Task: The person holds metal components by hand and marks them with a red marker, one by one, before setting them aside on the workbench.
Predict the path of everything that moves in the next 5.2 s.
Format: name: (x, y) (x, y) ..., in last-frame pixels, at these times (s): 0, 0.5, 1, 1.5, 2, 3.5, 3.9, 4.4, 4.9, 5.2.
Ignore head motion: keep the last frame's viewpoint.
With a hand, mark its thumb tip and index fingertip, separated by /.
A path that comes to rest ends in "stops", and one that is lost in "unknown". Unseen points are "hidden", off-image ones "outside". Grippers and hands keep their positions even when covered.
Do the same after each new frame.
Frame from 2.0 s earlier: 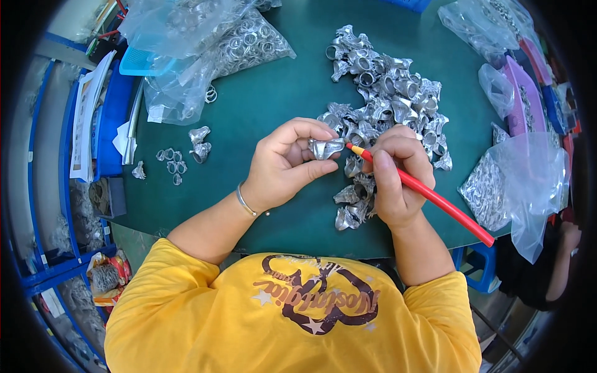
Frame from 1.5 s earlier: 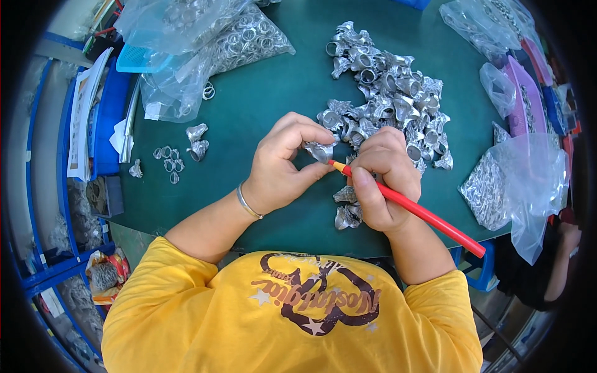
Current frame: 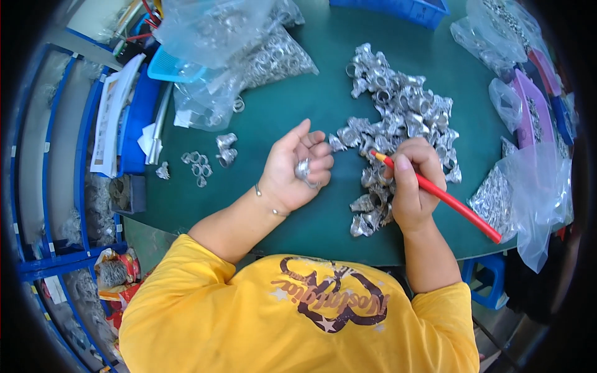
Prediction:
red marker pencil: (437, 192) (437, 194) (435, 198) (393, 194) (419, 209) (401, 190) (401, 191) (385, 190) (412, 196) (419, 194)
silver metal ring casting: (337, 143) (337, 143) (342, 154) (341, 165) (339, 166) (255, 51) hidden hidden hidden hidden
silver metal ring casting: hidden hidden hidden (348, 147) (348, 147) (348, 147) (348, 147) (351, 153) stops
left hand: (304, 118)/(321, 128) outside (341, 170)/(336, 149) (350, 176)/(347, 153) (350, 178)/(346, 160) (246, 76)/(216, 62) (351, 151)/(343, 138) (351, 171)/(347, 141) (348, 174)/(351, 146) (353, 177)/(350, 147)
right hand: (396, 157)/(396, 162) (395, 159)/(397, 162) (390, 163)/(393, 163) (361, 162)/(366, 147) (369, 178)/(375, 179) (386, 154)/(398, 155) (394, 150)/(404, 149) (363, 161)/(381, 152) (393, 151)/(396, 129) (379, 165)/(380, 151)

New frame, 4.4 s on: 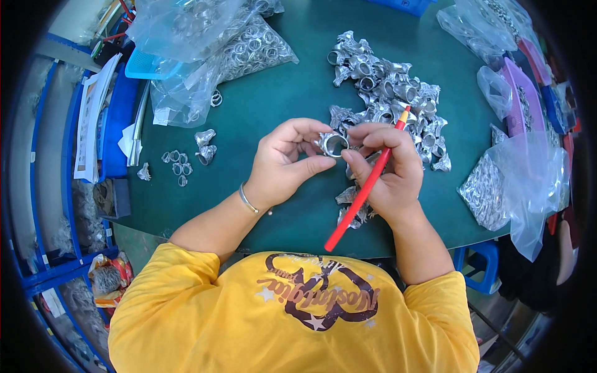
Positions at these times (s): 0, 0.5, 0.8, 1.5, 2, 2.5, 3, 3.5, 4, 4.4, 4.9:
red marker pencil: (371, 181) (400, 187) (408, 184) (414, 198) (427, 187) (431, 182) (437, 179) (380, 186) (375, 182) (430, 188) (423, 194)
silver metal ring casting: (333, 144) (334, 149) (334, 147) (330, 146) (325, 139) (288, 96) hidden hidden hidden hidden hidden
silver metal ring casting: (340, 116) (340, 116) (340, 116) (340, 116) (340, 116) (340, 116) (335, 132) (331, 150) (332, 156) stops
left hand: (333, 162)/(329, 131) (331, 165)/(333, 136) (337, 168)/(332, 137) (335, 166)/(326, 138) (310, 133)/(325, 122) (267, 96)/(266, 90) (345, 109)/(337, 96) (339, 166)/(322, 127) (341, 171)/(337, 143) stops
right hand: (346, 151)/(365, 141) (378, 140)/(380, 116) (363, 155)/(363, 140) (355, 167)/(366, 167) (380, 148)/(386, 151) (385, 139)/(388, 141) (390, 134)/(394, 138) (352, 143)/(358, 133) (348, 148)/(351, 137) (384, 155)/(384, 157) (365, 165)/(371, 163)

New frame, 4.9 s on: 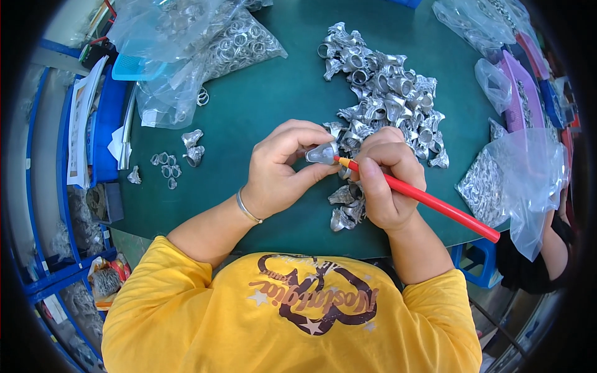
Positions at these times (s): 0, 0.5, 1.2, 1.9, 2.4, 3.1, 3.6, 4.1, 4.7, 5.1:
red marker pencil: (420, 196) (427, 188) (432, 187) (444, 181) (443, 177) (449, 169) (423, 172) (423, 176) (414, 193) (419, 194)
silver metal ring casting: (323, 154) (326, 148) (311, 122) hidden hidden hidden hidden hidden hidden hidden
silver metal ring casting: hidden hidden (335, 131) (336, 136) (279, 132) (217, 132) (188, 133) stops
silver metal ring casting: hidden hidden hidden hidden (330, 140) (330, 140) (310, 147) (328, 141) (319, 156) (317, 154)
left hand: (331, 167)/(331, 139) (330, 167)/(328, 136) (289, 116)/(308, 110) (329, 152)/(340, 124) (283, 143)/(281, 109) (253, 121)/(251, 107) (314, 140)/(311, 141) (321, 162)/(325, 138) (334, 168)/(328, 139) (324, 166)/(323, 139)
right hand: (358, 165)/(364, 163) (377, 152)/(381, 154) (386, 143)/(387, 148) (400, 135)/(400, 137) (402, 134)/(400, 135) (407, 123)/(405, 124) (367, 135)/(367, 134) (368, 138)/(368, 137) (352, 160)/(357, 161) (354, 160)/(358, 162)

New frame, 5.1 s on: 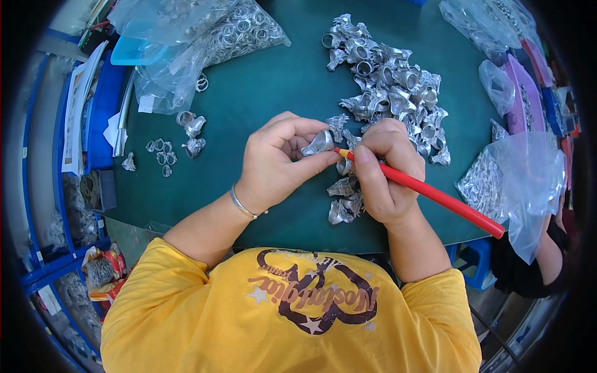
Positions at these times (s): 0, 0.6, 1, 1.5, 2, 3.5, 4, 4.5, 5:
red marker pencil: (423, 188) (424, 185) (379, 181) (392, 181) (415, 172) (426, 183) (478, 173) (474, 166) (431, 172)
silver metal ring casting: (318, 144) (319, 144) (327, 153) (309, 128) hidden hidden hidden hidden hidden
silver metal ring casting: (337, 124) (337, 124) (337, 124) (337, 124) (337, 124) (324, 145) outside hidden hidden
silver metal ring casting: (352, 105) (352, 105) (352, 105) (352, 105) (352, 105) (352, 105) (352, 105) (361, 96) (330, 131)
left hand: (325, 157)/(324, 129) (329, 156)/(328, 115) (322, 156)/(320, 105) (286, 124)/(285, 125) (328, 71)/(325, 58) (334, 152)/(326, 137) outside (354, 91)/(360, 83) (318, 127)/(324, 109)
right hand: (357, 151)/(361, 154) (362, 149)/(366, 149) (337, 149)/(348, 138) (366, 133)/(377, 131) (399, 114)/(413, 110) (358, 145)/(366, 148) (453, 119)/(452, 117) (444, 110)/(442, 112) (372, 134)/(378, 135)

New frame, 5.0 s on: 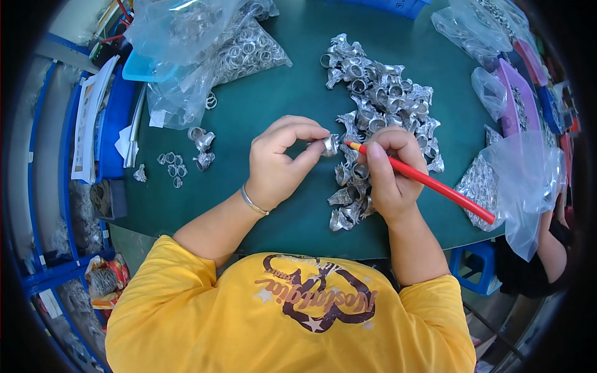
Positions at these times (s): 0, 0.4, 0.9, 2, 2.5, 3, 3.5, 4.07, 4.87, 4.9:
red marker pencil: (422, 178) (418, 183) (419, 184) (425, 180) (471, 180) (468, 175) (445, 182) (428, 189) (390, 184) (386, 185)
silver metal ring casting: (329, 145) (321, 147) (325, 149) (327, 161) (232, 76) hidden hidden hidden hidden hidden
silver metal ring casting: (348, 122) (348, 122) (348, 122) (348, 122) (348, 122) (347, 120) (340, 141) (331, 155) stops
left hand: (318, 141)/(323, 125) (319, 146)/(322, 130) (324, 148)/(325, 140) (319, 149)/(322, 154) (212, 73)/(205, 67) (355, 132)/(330, 133) (329, 144)/(329, 137) (339, 166)/(337, 138) (334, 170)/(321, 122) (333, 171)/(320, 122)
right hand: (367, 146)/(371, 147) (363, 152)/(368, 153) (361, 157)/(365, 158) (375, 147)/(377, 150) (444, 135)/(442, 134) (437, 123)/(433, 128) (398, 137)/(399, 141) (371, 158)/(376, 159) (357, 145)/(360, 135) (348, 153)/(351, 141)

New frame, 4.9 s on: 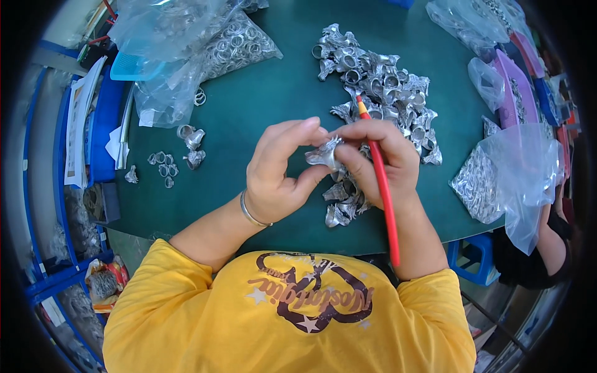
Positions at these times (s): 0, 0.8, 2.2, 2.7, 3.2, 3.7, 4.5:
red marker pencil: (382, 179) (411, 176) (422, 179) (421, 180) (427, 176) (427, 180) (464, 169)
silver metal ring casting: (325, 154) (191, 9) hidden hidden hidden hidden hidden
silver metal ring casting: (342, 112) (342, 112) (321, 153) (326, 160) (326, 153) (326, 145) hidden
left hand: (327, 165)/(311, 116) outside (327, 159)/(323, 137) (330, 164)/(327, 147) (337, 169)/(329, 142) (329, 161)/(328, 142) (333, 67)/(311, 70)
right hand: (341, 147)/(344, 134) (391, 119)/(398, 114) (364, 151)/(368, 152) (361, 153)/(364, 155) (367, 151)/(369, 154) (374, 146)/(376, 149) (431, 118)/(426, 118)

